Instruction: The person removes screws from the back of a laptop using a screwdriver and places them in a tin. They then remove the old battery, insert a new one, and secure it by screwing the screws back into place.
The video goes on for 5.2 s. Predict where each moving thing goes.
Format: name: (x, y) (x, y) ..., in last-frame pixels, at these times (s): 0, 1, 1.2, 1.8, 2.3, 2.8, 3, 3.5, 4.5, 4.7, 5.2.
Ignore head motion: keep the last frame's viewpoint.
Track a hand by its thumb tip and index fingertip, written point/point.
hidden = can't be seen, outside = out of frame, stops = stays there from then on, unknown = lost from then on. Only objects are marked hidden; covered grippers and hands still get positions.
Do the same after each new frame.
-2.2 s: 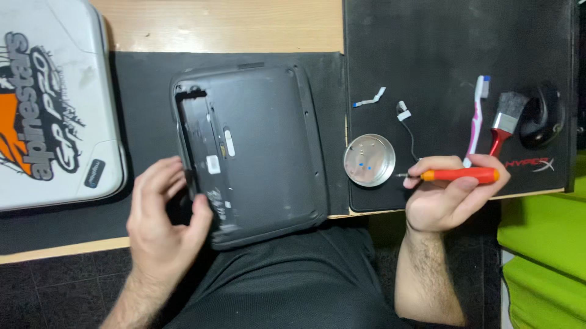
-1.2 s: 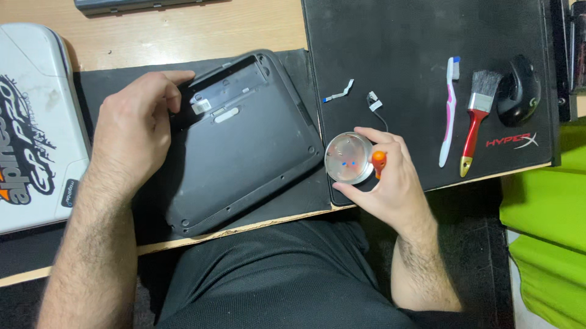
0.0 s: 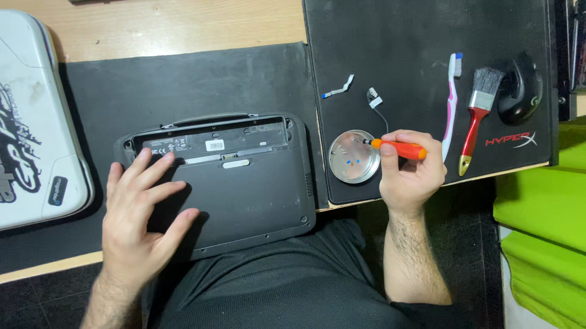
red and orange screwdriver: (399, 149) (276, 93) (279, 95) (282, 103) (285, 106) (255, 134) (253, 134) (251, 137) (238, 133) stops
left hand: (195, 208)/(180, 187) (245, 147)/(248, 126) (249, 147)/(239, 126) (249, 138)/(237, 130) (245, 151)/(236, 115) (224, 146)/(214, 142) (234, 152)/(214, 145) (239, 162)/(224, 150) (240, 165)/(226, 146) (241, 163)/(218, 152) (240, 164)/(223, 147)
right hand: (387, 141)/(400, 138) (265, 104)/(262, 82) (270, 102)/(271, 83) (268, 114)/(275, 93) (273, 116)/(280, 96) (245, 146)/(240, 127) (245, 144)/(240, 126) (241, 145)/(236, 129) (244, 130)/(259, 131) (234, 138)/(261, 137) (228, 128)/(277, 126)

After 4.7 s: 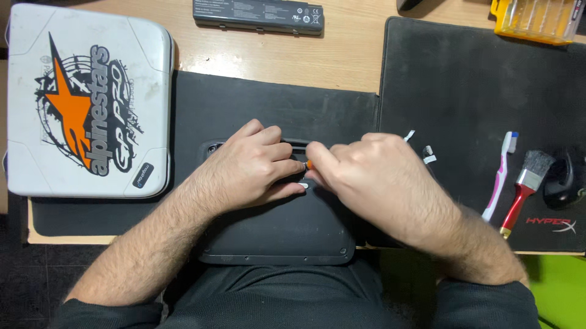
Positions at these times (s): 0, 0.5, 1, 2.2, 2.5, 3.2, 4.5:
right hand: (311, 165)/(337, 171) (307, 155)/(353, 164) (318, 159)/(336, 157) (317, 172)/(307, 163) (315, 160)/(329, 158) (319, 164)/(305, 163) (302, 157)/(331, 163)

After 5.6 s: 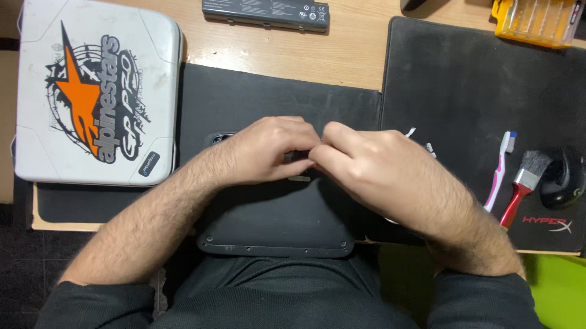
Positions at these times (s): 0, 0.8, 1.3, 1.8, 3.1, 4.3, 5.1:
red and orange screwdriver: hidden hidden hidden hidden (496, 168) (441, 203) (439, 246)
left hand: (315, 164)/(316, 160) (313, 163)/(341, 116) (320, 163)/(338, 113) (315, 164)/(344, 118) (255, 203)/(249, 167) (251, 214)/(248, 178) (254, 212)/(249, 180)
right hand: (336, 155)/(331, 162) (341, 162)/(322, 155) (309, 154)/(336, 148) (342, 164)/(311, 148) (475, 166)/(508, 157) (421, 195)/(450, 198) (429, 243)/(452, 243)

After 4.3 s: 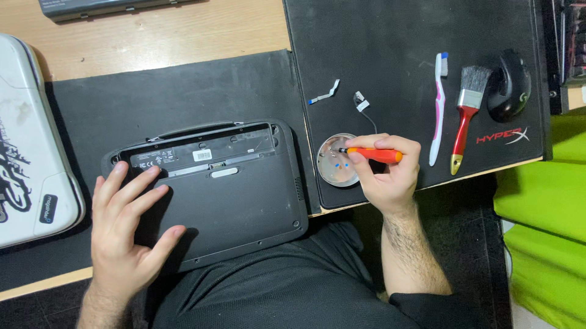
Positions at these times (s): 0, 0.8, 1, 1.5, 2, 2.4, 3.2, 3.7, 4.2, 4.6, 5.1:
red and orange screwdriver: (374, 154) (375, 202) (352, 203) (356, 175) (326, 160) (164, 111) (176, 120) (174, 127) (151, 139) (149, 144) (150, 146)
round metal screw tin: (342, 160) (342, 160) (342, 160) (357, 139) stops
left hand: (182, 226)/(163, 191) (184, 224)/(163, 192) (182, 224)/(163, 194) (184, 227)/(168, 190) (194, 231)/(161, 219) (154, 182)/(130, 164) (160, 167)/(156, 167) (153, 172)/(137, 166) (140, 189)/(133, 188) (145, 190)/(137, 189) (164, 192)/(143, 175)
right hand: (354, 151)/(379, 147) (362, 202)/(389, 195) (346, 204)/(362, 192) (347, 174)/(366, 163) (311, 161)/(339, 144) (146, 121)/(153, 93) (159, 132)/(166, 98) (157, 141)/(165, 108) (137, 155)/(141, 132) (138, 158)/(139, 138) (139, 161)/(134, 144)

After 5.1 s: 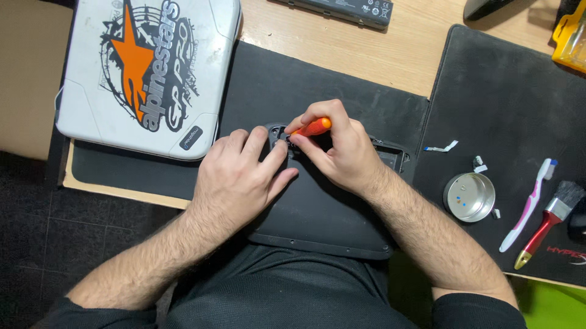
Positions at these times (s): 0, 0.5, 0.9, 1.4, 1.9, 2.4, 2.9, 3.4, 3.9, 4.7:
red and orange screwdriver: (312, 128) (287, 133) (288, 133) (288, 131) (285, 135) (282, 140) (275, 149) (285, 138) (294, 128) (287, 132)
left hand: (293, 168)/(279, 146) (294, 168)/(281, 149) (289, 171)/(281, 149) (290, 173)/(280, 146) (289, 177)/(278, 148) (297, 145)/(284, 140) (279, 150)/(285, 111) (285, 145)/(289, 66) (295, 142)/(280, 66) (295, 144)/(285, 73)
right hand: (293, 135)/(305, 121) (286, 135)/(275, 127) (286, 141)/(281, 123) (289, 128)/(295, 122) (293, 140)/(292, 137) (263, 152)/(287, 130) (272, 152)/(262, 144) (276, 141)/(283, 131) (275, 138)/(307, 129) (270, 146)/(300, 132)

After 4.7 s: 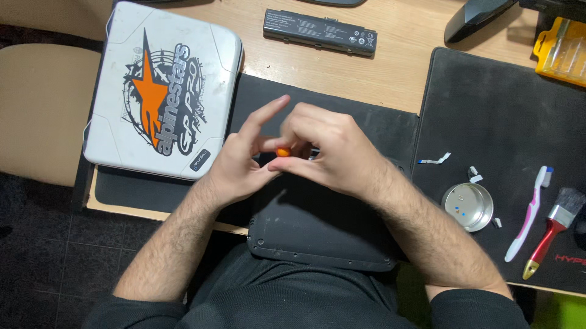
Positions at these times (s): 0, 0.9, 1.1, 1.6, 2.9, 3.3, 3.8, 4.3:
red and orange screwdriver: (283, 152) (285, 154) (285, 154) (288, 152) (291, 147) (285, 152) (422, 229) (517, 237)
left hand: (292, 163)/(281, 101) (291, 165)/(293, 99) (295, 164)/(286, 98) (291, 160)/(288, 108) (285, 155)/(288, 106) (282, 159)/(284, 114) (307, 236)/(314, 199) (331, 259)/(342, 195)
right hand: (268, 164)/(294, 151) (273, 173)/(266, 150) (272, 166)/(296, 156) (276, 160)/(301, 154) (277, 149)/(299, 146) (280, 162)/(279, 154) (409, 238)/(411, 222) (515, 232)/(524, 233)

